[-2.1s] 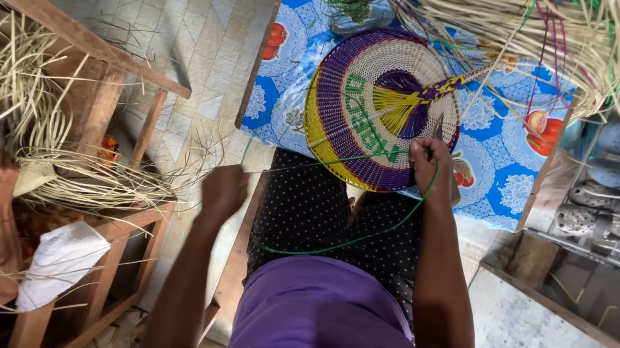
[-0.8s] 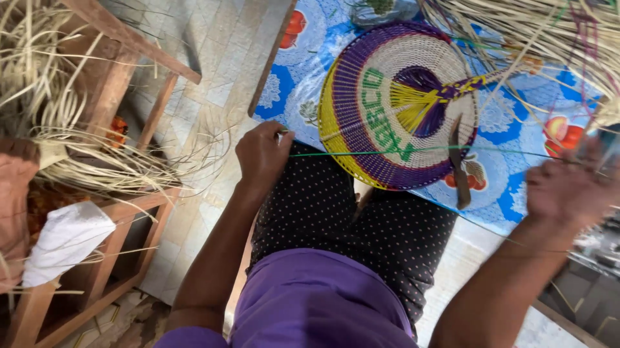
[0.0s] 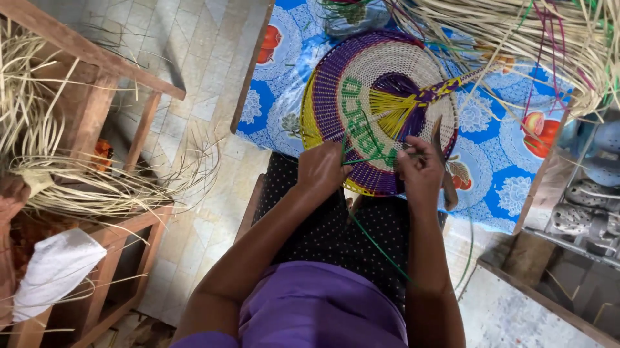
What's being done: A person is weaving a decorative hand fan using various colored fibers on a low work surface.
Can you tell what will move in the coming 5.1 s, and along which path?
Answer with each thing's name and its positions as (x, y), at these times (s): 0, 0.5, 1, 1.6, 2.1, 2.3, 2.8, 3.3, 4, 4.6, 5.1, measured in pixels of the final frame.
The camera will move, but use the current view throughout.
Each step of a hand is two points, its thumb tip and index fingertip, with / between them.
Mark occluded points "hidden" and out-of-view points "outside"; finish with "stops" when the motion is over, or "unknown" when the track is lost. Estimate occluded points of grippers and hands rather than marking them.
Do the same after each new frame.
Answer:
green fiber strand: (370, 159) (358, 163) (343, 167) (370, 160) (339, 163) (371, 159) (352, 162) (361, 159) (369, 160) (383, 158) (364, 163)
left hand: (350, 171)/(337, 163) (315, 176)/(311, 172) (295, 161)/(283, 164) (345, 170)/(337, 169) (274, 161)/(264, 166) (350, 160)/(337, 165) (309, 170)/(300, 173) (357, 167)/(344, 162) (357, 168)/(347, 164) (365, 158)/(357, 162) (334, 139)/(338, 143)
right hand: (401, 152)/(410, 139) (405, 147)/(407, 147) (415, 144)/(409, 146) (402, 152)/(405, 149) (401, 155)/(405, 150) (400, 157)/(405, 151) (398, 158)/(406, 148) (382, 145)/(371, 146) (396, 155)/(397, 157) (395, 178)/(402, 177) (397, 179)/(400, 175)

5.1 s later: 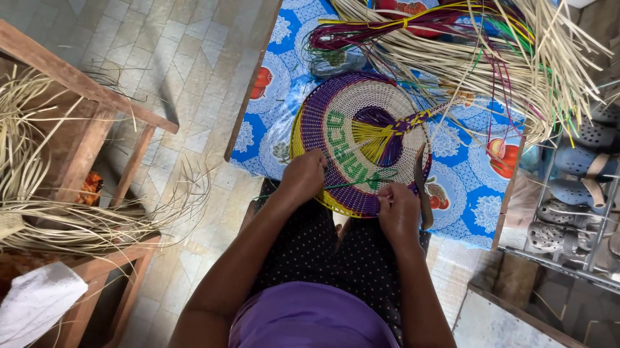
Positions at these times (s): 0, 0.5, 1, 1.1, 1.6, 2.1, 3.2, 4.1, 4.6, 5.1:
knife with wooden handle: (421, 186) (421, 186) (421, 186) (421, 186) (421, 186) (421, 186) (421, 186) (431, 177) (388, 199) (372, 198)
green fiber strand: (349, 185) (367, 180) (360, 183) (350, 183) (332, 189) (319, 190) (289, 191) (287, 190) (282, 192) (293, 190)
left hand: (320, 164)/(324, 167) (350, 189)/(343, 190) (340, 189)/(336, 190) (330, 190)/(325, 191) (293, 200)/(288, 201) (272, 198)/(269, 200) (353, 180)/(342, 180) (359, 177)/(344, 175) (346, 183)/(329, 178) (352, 185)/(344, 188)
right hand: (380, 199)/(382, 195) (378, 195)/(386, 194) (376, 194)/(386, 190) (376, 195)/(386, 192) (376, 194)/(384, 191) (373, 188)/(382, 192) (368, 183)/(385, 188) (429, 179)/(434, 174) (389, 203)/(385, 192) (377, 200)/(368, 191)

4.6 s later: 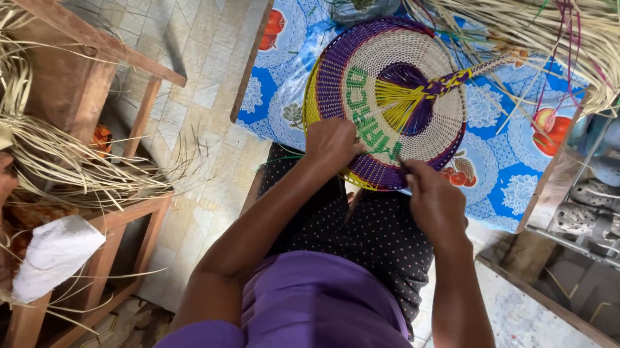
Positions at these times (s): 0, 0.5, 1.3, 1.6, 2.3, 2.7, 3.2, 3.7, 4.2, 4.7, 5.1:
round woven hand fan: (386, 103) (386, 102) (382, 99) (385, 104) (385, 104) (385, 104) (393, 109) stops
knife with wooden handle: (409, 172) (391, 169) (397, 172) (440, 111) (455, 104) stops
green fiber strand: (293, 158) (305, 156) (308, 152) (301, 159) (392, 217) (557, 273) (458, 210) (458, 202) (448, 191) (440, 186) (436, 184)
left hand: (364, 151)/(345, 145) (370, 153)/(360, 156) (376, 153)/(372, 156) (362, 162)/(361, 164) (345, 156)/(338, 162) (396, 216)/(388, 215) (364, 188)/(361, 188) (393, 161)/(406, 160) (391, 162)/(406, 163) (389, 165)/(406, 164) (386, 168)/(399, 164)
right hand: (410, 178)/(407, 164) (398, 173)/(387, 162) (395, 169)/(383, 160) (444, 107)/(440, 110) (616, 278)/(600, 257) (395, 217)/(401, 190) (441, 191)/(443, 206) (443, 186)/(448, 202) (444, 184)/(447, 197) (437, 181)/(444, 192) (437, 185)/(446, 195)

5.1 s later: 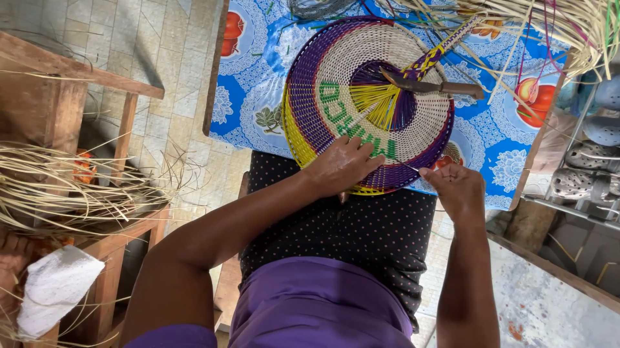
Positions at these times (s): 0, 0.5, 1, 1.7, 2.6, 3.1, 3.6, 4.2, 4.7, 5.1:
green fiber strand: (422, 172) (423, 172) (420, 172) (419, 179) (410, 166) (382, 149) (398, 164) stops
left hand: (368, 162)/(381, 156) (369, 160)/(381, 155) (369, 161)/(383, 154) (367, 158)/(382, 152) (378, 128)/(371, 133) (361, 137)/(353, 136) (386, 148)/(374, 146) (373, 130)/(364, 135) stops
right hand: (423, 173)/(434, 182) (425, 172)/(435, 183) (419, 168)/(430, 180) (420, 177)/(427, 189) (403, 167)/(407, 171) (398, 157)/(382, 134) (406, 161)/(411, 168) (410, 169)/(421, 184) (407, 169)/(419, 183) (411, 175)/(420, 187)

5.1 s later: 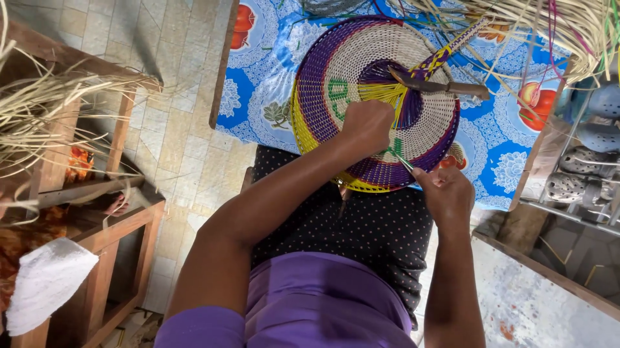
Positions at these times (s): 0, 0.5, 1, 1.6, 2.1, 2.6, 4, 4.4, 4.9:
round woven hand fan: (375, 103) (376, 104) (378, 104) (379, 104) (381, 102) (383, 100) (381, 100) (381, 100) (372, 91)
green fiber strand: (402, 160) (406, 163) (395, 152) (395, 148) (404, 154) (384, 133) (407, 185) (409, 164) (391, 151)
left hand: (380, 127)/(376, 132) (383, 123)/(383, 133) (378, 144)/(388, 122) (381, 111)/(378, 113) (387, 125)/(385, 128) (352, 99)/(345, 107) (399, 189)/(403, 199) (391, 192)/(391, 191) (344, 176)/(346, 182)
right hand: (417, 172)/(426, 184) (419, 176)/(425, 185) (403, 160)/(414, 169) (397, 159)/(403, 156) (397, 155)/(406, 155) (396, 169)/(411, 151) (417, 163)/(408, 170) (398, 180)/(404, 183) (434, 119)/(444, 139)

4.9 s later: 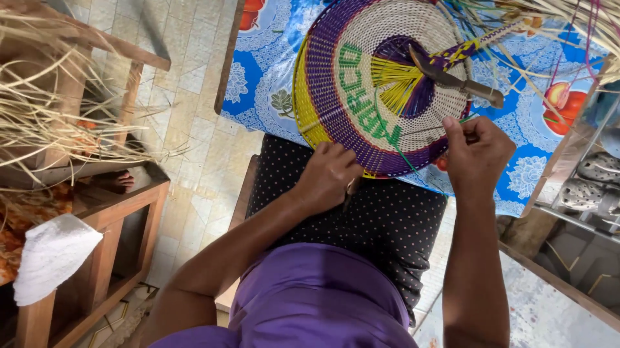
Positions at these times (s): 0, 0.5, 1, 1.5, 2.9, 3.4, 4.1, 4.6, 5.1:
green fiber strand: (399, 150) (383, 130) (384, 129) (383, 130) (383, 130) (384, 129) (386, 141) stops
left hand: (349, 173)/(350, 179) (365, 141)/(374, 134) (365, 140)/(380, 134) (365, 141)/(379, 133) (364, 140)/(379, 134) (364, 141)/(378, 133) (365, 144)/(376, 133) (357, 149)/(374, 137) (365, 145)/(378, 135)
right hand: (448, 119)/(457, 141) (431, 108)/(439, 126) (428, 110)/(436, 128) (433, 115)/(439, 133) (427, 117)/(432, 136) (437, 113)/(441, 126) (430, 114)/(435, 130) stops

